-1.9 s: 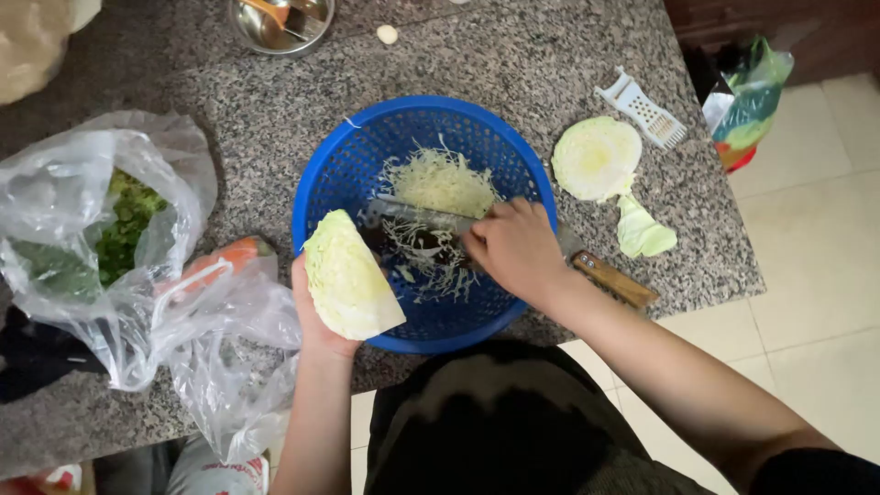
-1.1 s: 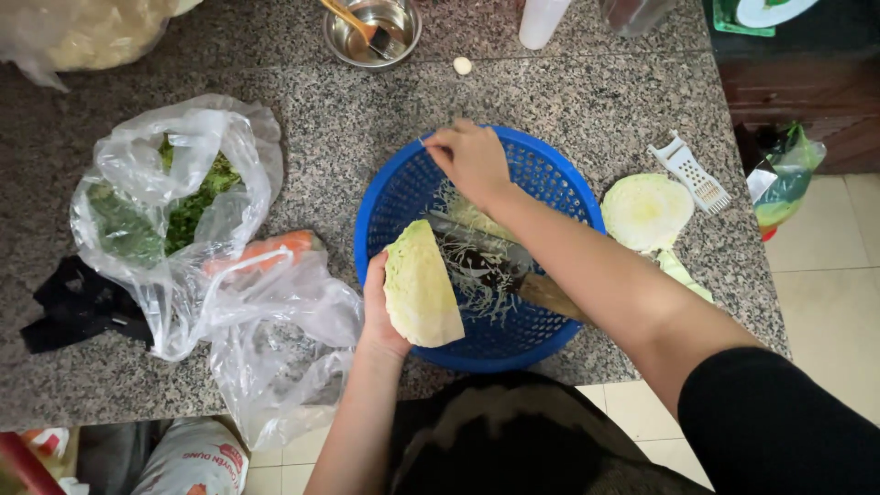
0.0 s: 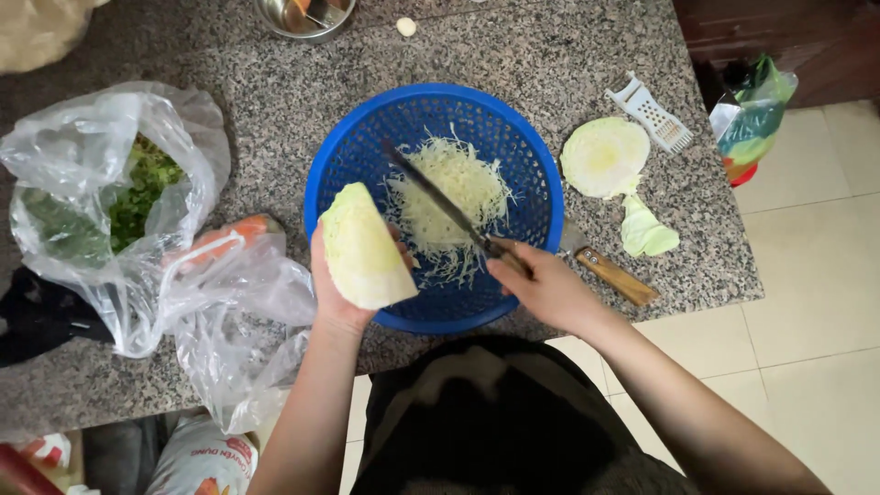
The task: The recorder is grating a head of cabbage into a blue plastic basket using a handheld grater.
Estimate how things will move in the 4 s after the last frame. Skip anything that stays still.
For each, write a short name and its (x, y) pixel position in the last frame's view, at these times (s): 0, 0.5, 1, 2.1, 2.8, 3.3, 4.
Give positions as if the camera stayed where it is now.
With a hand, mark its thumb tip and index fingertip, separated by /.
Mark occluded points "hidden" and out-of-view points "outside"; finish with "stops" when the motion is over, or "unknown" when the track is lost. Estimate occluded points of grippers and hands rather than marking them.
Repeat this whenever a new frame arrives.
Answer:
cabbage wedge: (364, 250) (398, 227) (407, 223) (398, 240) (416, 253) (400, 233) (426, 250)
wide slicing knife with wooden handle: (454, 213) (447, 218) (450, 205) (423, 257) (426, 213) (414, 240) (441, 209)
left hand: (322, 217)/(370, 212) (377, 199)/(375, 192) (412, 213)/(387, 199) (357, 221)/(383, 222) (379, 211)/(408, 198) (366, 192)/(398, 191) (393, 200)/(430, 191)
right hand: (491, 268)/(492, 249) (497, 271)/(472, 265) (499, 254)/(491, 292) (478, 318)/(468, 288) (459, 261)/(456, 242) (463, 294)/(457, 268) (477, 260)/(472, 238)

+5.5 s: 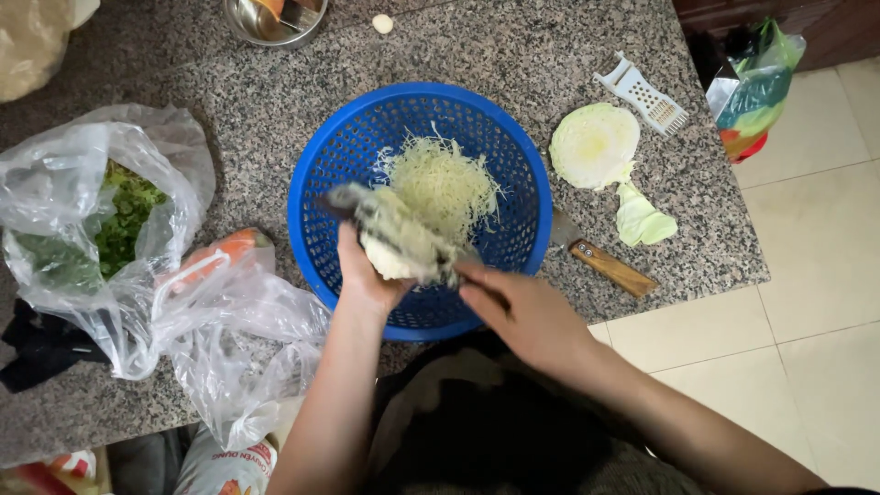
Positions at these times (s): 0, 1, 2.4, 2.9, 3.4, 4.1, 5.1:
cabbage wedge: (389, 250) (381, 217) (398, 246) (392, 230) (415, 247) (372, 218) (383, 213)
wide slicing knife with wooden handle: (414, 247) (404, 264) (413, 223) (399, 233) (420, 190) (393, 239) (409, 256)
left hand: (348, 211)/(401, 199) (341, 209)/(376, 191) (362, 205)/(399, 183) (345, 199)/(377, 181) (379, 218)/(410, 204) (327, 188)/(366, 173) (346, 201)/(378, 188)
right hand: (466, 295)/(458, 271) (462, 327)/(454, 292) (456, 279)/(450, 251) (451, 286)/(445, 255) (460, 236)/(456, 215) (450, 295)/(444, 262) (463, 313)/(455, 282)

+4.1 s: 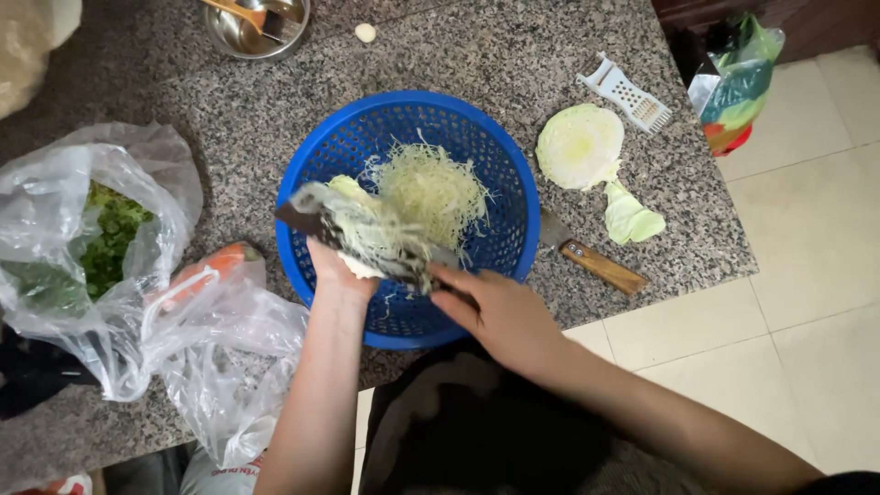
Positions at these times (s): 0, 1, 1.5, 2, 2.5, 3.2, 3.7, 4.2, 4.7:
cabbage wedge: (360, 228) (372, 222) (380, 232) (401, 255) (375, 232) (396, 259) (364, 243) (386, 251) (368, 242)
wide slicing knife with wooden handle: (380, 249) (397, 265) (391, 248) (396, 199) (436, 238) (425, 178) (398, 226) (391, 235) (381, 255)
left hand: (314, 200)/(353, 183) (333, 211)/(366, 198) (341, 213)/(376, 198) (365, 220)/(396, 207) (326, 212)/(352, 182) (353, 236)/(415, 221) (342, 223)/(374, 210) (367, 221)/(397, 209) (334, 218)/(383, 202)
right hand: (438, 303)/(432, 270) (452, 321)/(444, 290) (438, 300)/(434, 273) (439, 245)/(435, 224) (457, 257)/(441, 272) (446, 255)/(455, 216) (452, 287)/(449, 252) (446, 283)/(438, 259) (435, 300)/(430, 274)

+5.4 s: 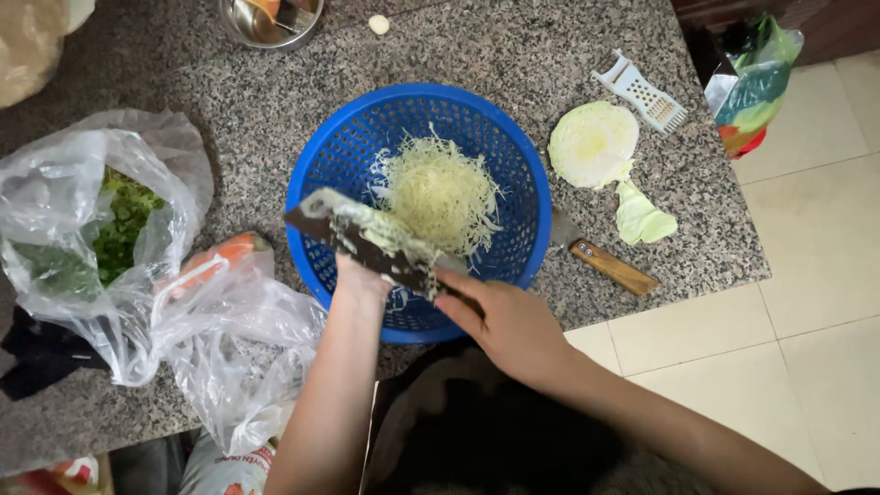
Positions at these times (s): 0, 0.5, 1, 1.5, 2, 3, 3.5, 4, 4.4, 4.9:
cabbage wedge: (377, 231) (403, 239) (370, 226) (387, 235) (395, 239) (388, 235) (393, 238) (385, 235) (378, 231) (387, 239)
wide slicing knife with wooden handle: (392, 252) (401, 206) (407, 212) (378, 219) (386, 206) (384, 214) (397, 214) (393, 222) (386, 242) (389, 228)
left hand: (342, 211)/(385, 197) (383, 214)/(406, 205) (340, 206)/(377, 198) (356, 209)/(392, 197) (371, 214)/(399, 203) (361, 206)/(395, 192) (365, 212)/(395, 198) (360, 204)/(401, 190) (340, 203)/(398, 196) (361, 213)/(391, 206)
right hand: (443, 306)/(439, 277) (443, 249)/(443, 232) (467, 278)/(461, 250) (434, 280)/(431, 245) (433, 256)/(432, 232) (429, 263)/(429, 241) (442, 265)/(442, 240) (444, 274)/(440, 245) (435, 296)/(433, 265) (430, 277)/(430, 254)

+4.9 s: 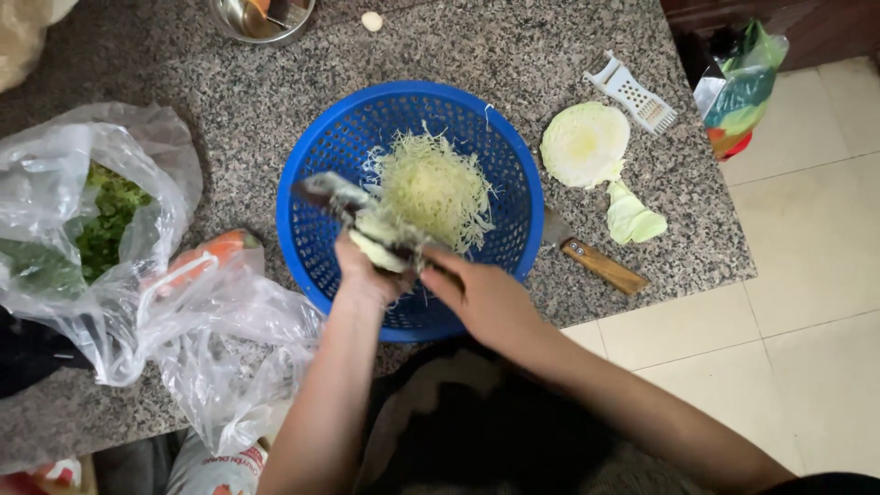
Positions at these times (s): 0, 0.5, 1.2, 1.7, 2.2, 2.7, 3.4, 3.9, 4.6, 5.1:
cabbage wedge: (381, 241) (384, 238) (401, 240) (389, 242) (367, 223) (374, 230) (368, 230) (393, 241) stops
wide slicing knife with wooden handle: (385, 228) (388, 227) (395, 190) (383, 214) (361, 255) (374, 222) (378, 245) (391, 203) stops
left hand: (354, 214)/(386, 207) (360, 208)/(393, 202) (371, 215)/(401, 213) (361, 211)/(396, 205) (322, 212)/(358, 206) (347, 203)/(380, 200) (321, 217)/(369, 198) (365, 212)/(400, 196) (365, 209)/(404, 196) (370, 202)/(404, 191)
right hand: (426, 278)/(426, 255) (433, 279)/(428, 249) (434, 238)/(434, 217) (430, 268)/(427, 247) (415, 306)/(411, 275) (424, 278)/(422, 248) (426, 295)/(424, 265) (431, 255)/(430, 230) (435, 262)/(435, 240) (435, 259)/(437, 237)

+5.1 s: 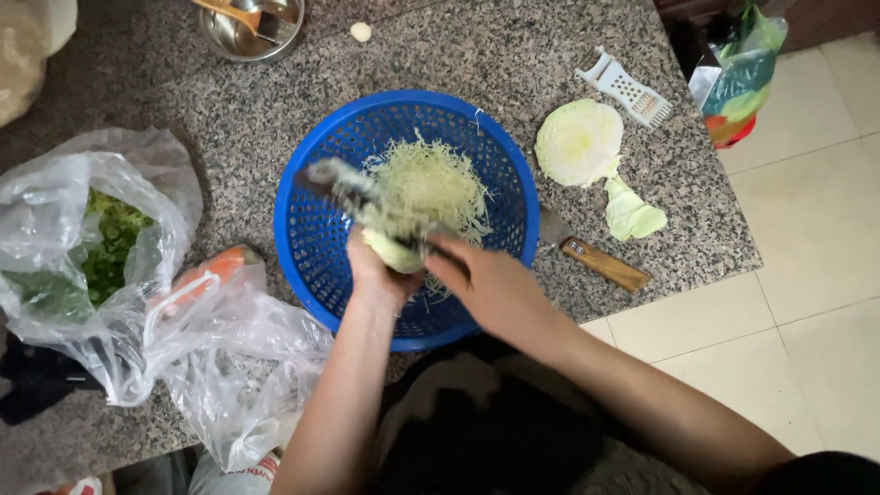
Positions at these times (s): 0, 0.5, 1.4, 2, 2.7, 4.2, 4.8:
cabbage wedge: (393, 246) (377, 232) (391, 248) (377, 245) (378, 246) (364, 239) (381, 239)
wide slicing knife with wooden handle: (388, 214) (378, 254) (388, 213) (374, 261) (380, 246) (394, 237) (382, 226)
left hand: (367, 210)/(400, 198) (348, 215)/(382, 205) (366, 216)/(400, 202) (359, 219)/(389, 218) (350, 220)/(390, 209) (337, 216)/(372, 204) (353, 211)/(382, 199)
right hand: (429, 264)/(432, 242) (428, 309)/(428, 278) (429, 262)/(431, 238) (424, 314)/(423, 283) (424, 292)/(424, 264) (439, 286)/(432, 261) (430, 282)/(426, 252)

